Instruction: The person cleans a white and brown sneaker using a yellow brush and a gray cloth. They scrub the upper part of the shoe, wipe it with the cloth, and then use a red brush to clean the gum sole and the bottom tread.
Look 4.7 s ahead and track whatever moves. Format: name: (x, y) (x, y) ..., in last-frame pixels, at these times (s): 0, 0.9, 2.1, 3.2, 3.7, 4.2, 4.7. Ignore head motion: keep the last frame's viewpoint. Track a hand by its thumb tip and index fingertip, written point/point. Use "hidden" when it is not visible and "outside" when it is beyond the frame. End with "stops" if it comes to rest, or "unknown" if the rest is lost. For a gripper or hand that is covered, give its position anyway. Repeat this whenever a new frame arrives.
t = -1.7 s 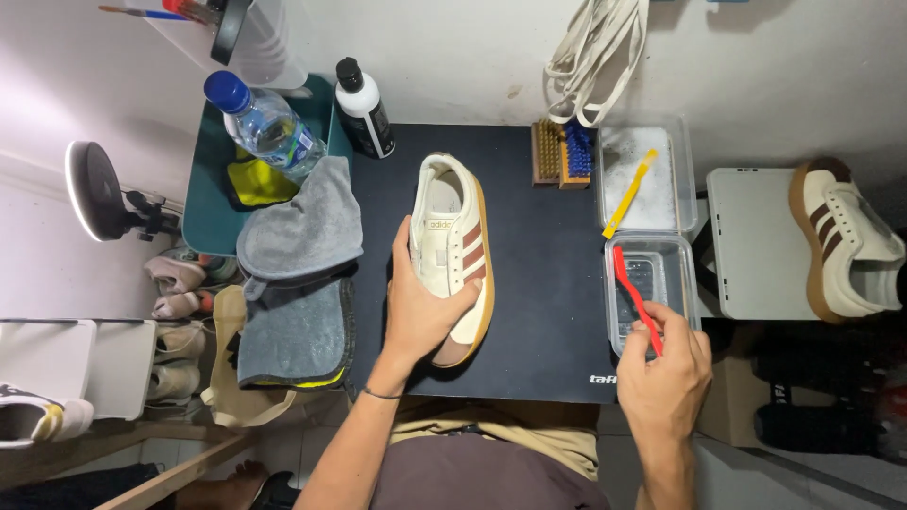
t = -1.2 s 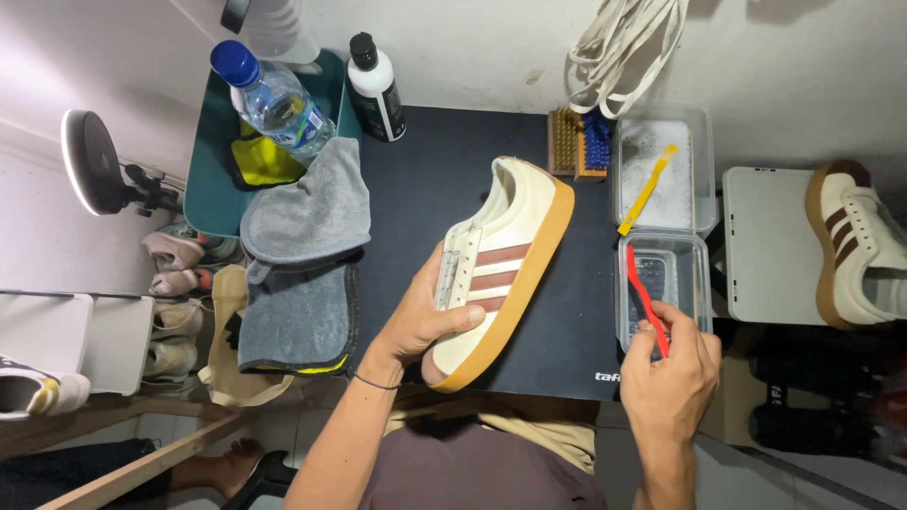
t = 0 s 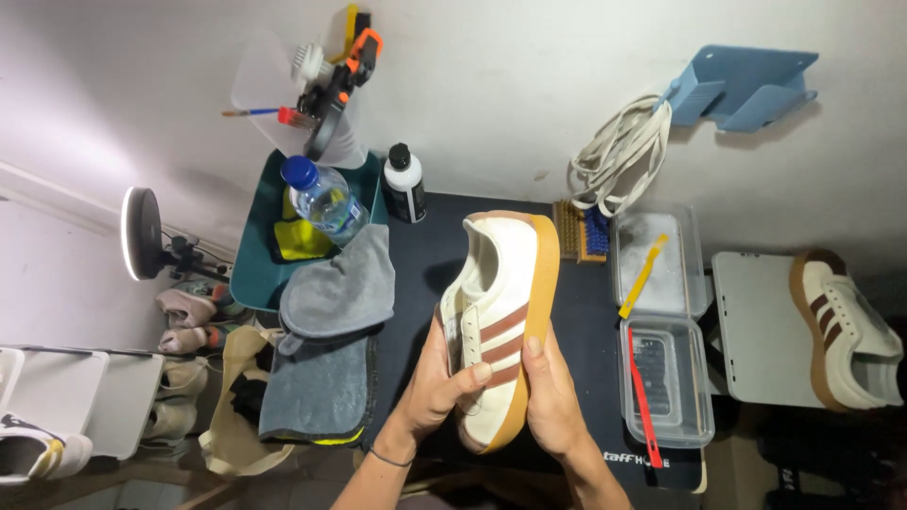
white and brown sneaker: (499, 329) (513, 317) (515, 327) (472, 309) (486, 318) (502, 334) (508, 340)
left hand: (489, 365)/(473, 287) (522, 371)/(488, 265) (532, 380)/(529, 323) (483, 332)/(448, 255) (492, 348)/(466, 264) (503, 372)/(477, 278) (512, 348)/(496, 260)
right hand: (533, 335)/(508, 296) (519, 379)/(532, 319) (585, 359)/(559, 300) (525, 386)/(523, 356) (514, 360)/(528, 366) (543, 328)/(548, 275) (540, 352)/(537, 282)

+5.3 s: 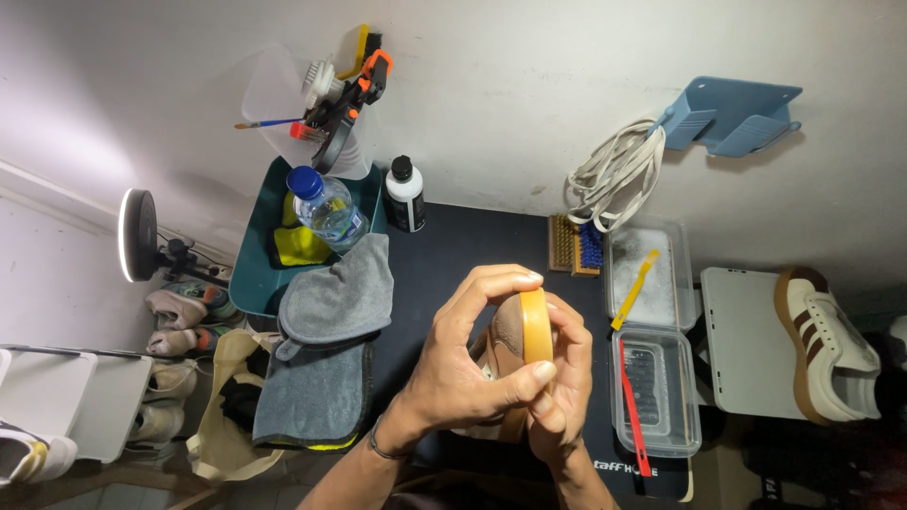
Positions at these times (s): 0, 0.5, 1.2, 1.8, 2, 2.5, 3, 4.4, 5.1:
white and brown sneaker: (517, 347) (517, 349) (512, 352) (512, 323) (514, 323) (524, 326) (530, 325) (478, 355) (499, 344)
left hand: (547, 363)/(536, 287) (550, 388)/(529, 279) (535, 390)/(544, 301) (525, 376)/(516, 287) (528, 373)/(518, 285) (550, 371)/(537, 264) (565, 372)/(534, 265) (475, 368)/(482, 313) (459, 331)/(452, 298)
right hand: (537, 389)/(543, 311) (546, 410)/(554, 319) (509, 390)/(558, 301) (509, 375)/(562, 297) (511, 372)/(564, 298) (537, 367)/(542, 269) (554, 374)/(537, 268) (510, 308)/(522, 268) (551, 342)/(489, 328)

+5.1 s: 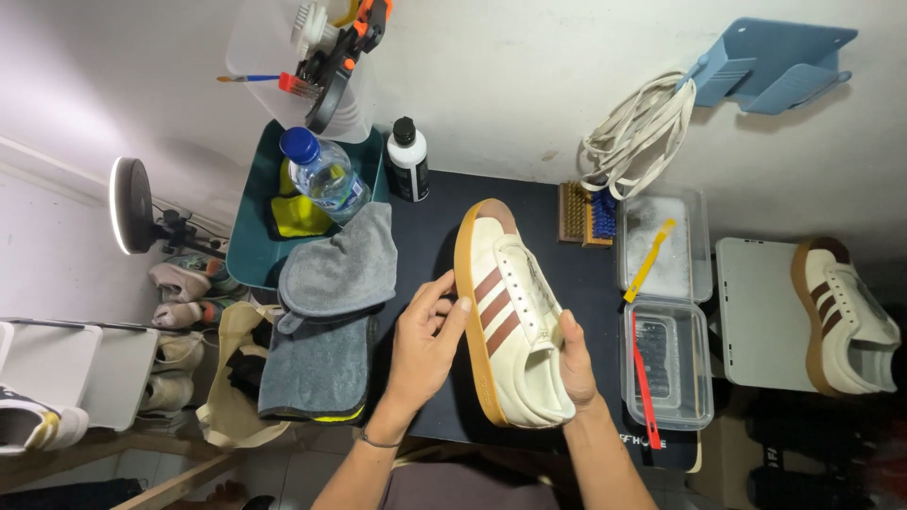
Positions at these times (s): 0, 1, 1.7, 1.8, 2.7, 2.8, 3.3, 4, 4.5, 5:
white and brown sneaker: (507, 315) (521, 300) (492, 312) (501, 311) (509, 312) (512, 310) (521, 296) (523, 288) stops
left hand: (466, 301)/(458, 267) (497, 328)/(480, 277) (454, 294)/(513, 278) (462, 293)/(511, 294) (463, 300)/(450, 248) (488, 310)/(466, 248) (492, 307)/(467, 246) (533, 366)/(471, 236) (526, 319)/(474, 237) (515, 309)/(472, 243)
right hand: (562, 312)/(497, 299) (584, 285)/(507, 266) (520, 345)/(531, 288) (514, 343)/(533, 286) (555, 312)/(565, 259) (557, 316)/(574, 257) (571, 309)/(587, 251) (574, 293)/(583, 239) (553, 312)/(589, 261) (558, 302)/(583, 267)

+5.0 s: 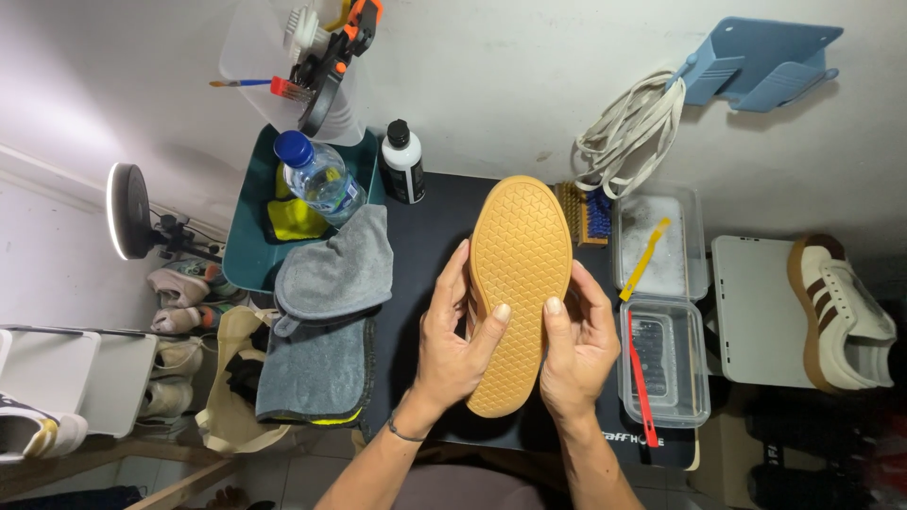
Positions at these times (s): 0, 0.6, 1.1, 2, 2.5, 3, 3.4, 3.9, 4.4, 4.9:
white and brown sneaker: (519, 290) (514, 287) (512, 311) (493, 306) (476, 307) (465, 348) (487, 350) (493, 358) (505, 360) (503, 350)
red toothbrush: (639, 378) (639, 378) (639, 378) (639, 378) (639, 378) (639, 378) (639, 378) (639, 378) (649, 362) (681, 370)
left hand: (507, 309)/(464, 244) (491, 308)/(461, 252) (511, 314)/(522, 278) (443, 357)/(427, 284) (463, 387)/(425, 309) (489, 291)/(472, 232) (517, 305)/(503, 242) (515, 300)/(509, 250) (548, 347)/(532, 250) (531, 368)/(563, 268)
right hand: (551, 302)/(574, 267) (516, 309)/(569, 257) (525, 322)/(536, 257) (534, 270)/(502, 253) (503, 273)/(482, 277) (475, 315)/(487, 302) (514, 332)/(519, 319) (660, 360)/(652, 349) (652, 369)/(645, 358) (672, 379)/(675, 362)

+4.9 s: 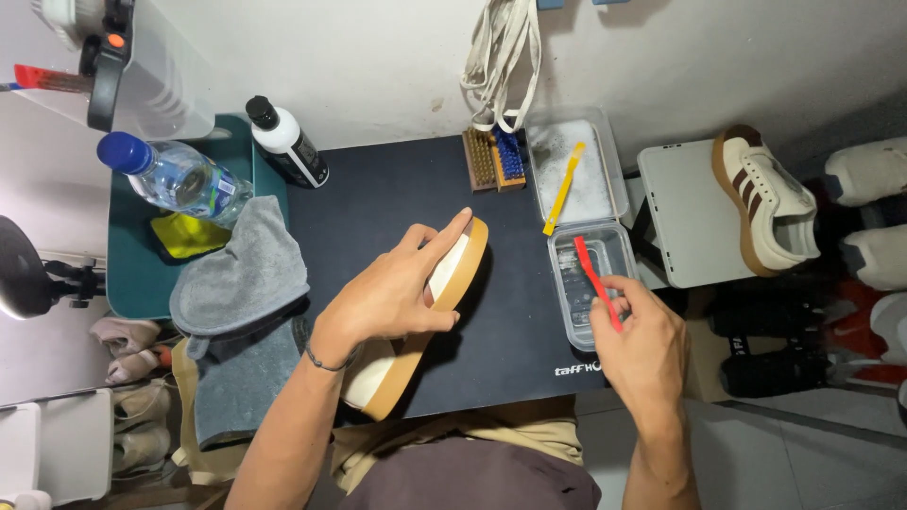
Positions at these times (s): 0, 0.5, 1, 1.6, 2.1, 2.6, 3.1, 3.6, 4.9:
white and brown sneaker: (419, 317) (429, 307) (449, 312) (441, 309) (440, 306) (426, 300) (395, 301) stops
red toothbrush: (602, 293) (603, 308) (613, 338) (617, 333) (610, 332) (607, 322) (538, 288) (524, 254) (528, 241)
left hand: (451, 329)/(465, 219) (450, 319)/(446, 240) (446, 338)/(478, 262) (443, 329)/(468, 258) (451, 335)/(454, 253) (439, 330)/(432, 253) (414, 330)/(407, 258) (439, 315)/(410, 246) (434, 313)/(412, 250)
right hand: (600, 303)/(602, 287) (605, 326)/(605, 303) (620, 356)/(618, 345) (621, 356)/(628, 342) (614, 354)/(618, 341) (614, 352)/(619, 331) (558, 303)/(541, 285) (500, 261)/(497, 251) (488, 248)/(487, 249)

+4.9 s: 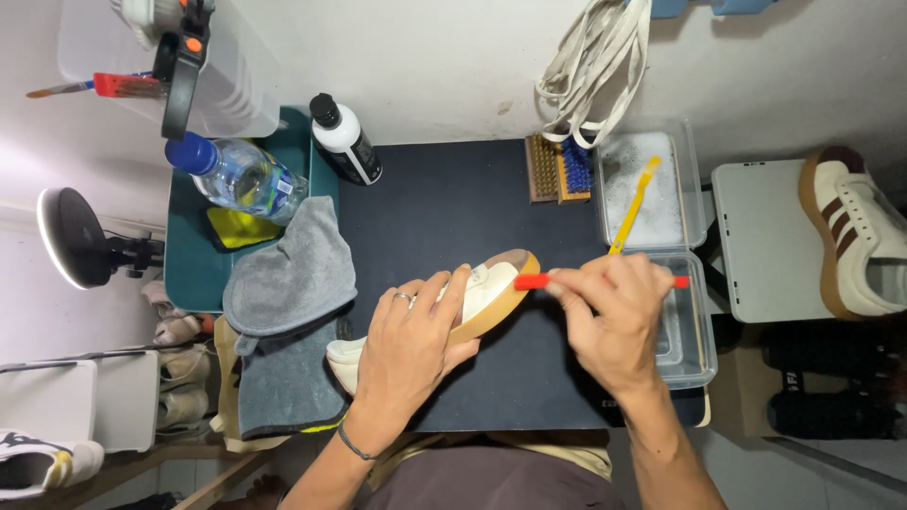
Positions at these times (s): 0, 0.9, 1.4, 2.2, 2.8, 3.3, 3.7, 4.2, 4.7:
red toothbrush: (601, 282) (602, 299) (601, 302) (559, 330) (606, 303) (598, 297) (593, 295) (597, 256) (568, 261)
left hand: (481, 336)/(465, 269) (474, 347)/(464, 274) stops
right hand: (550, 278)/(549, 280) (554, 286)/(555, 286) (555, 289)/(556, 291) (513, 325)/(510, 322) (560, 289)/(559, 289) (547, 288)/(544, 288) (542, 288)/(543, 290) (545, 273)/(546, 270) (529, 279)/(526, 286)

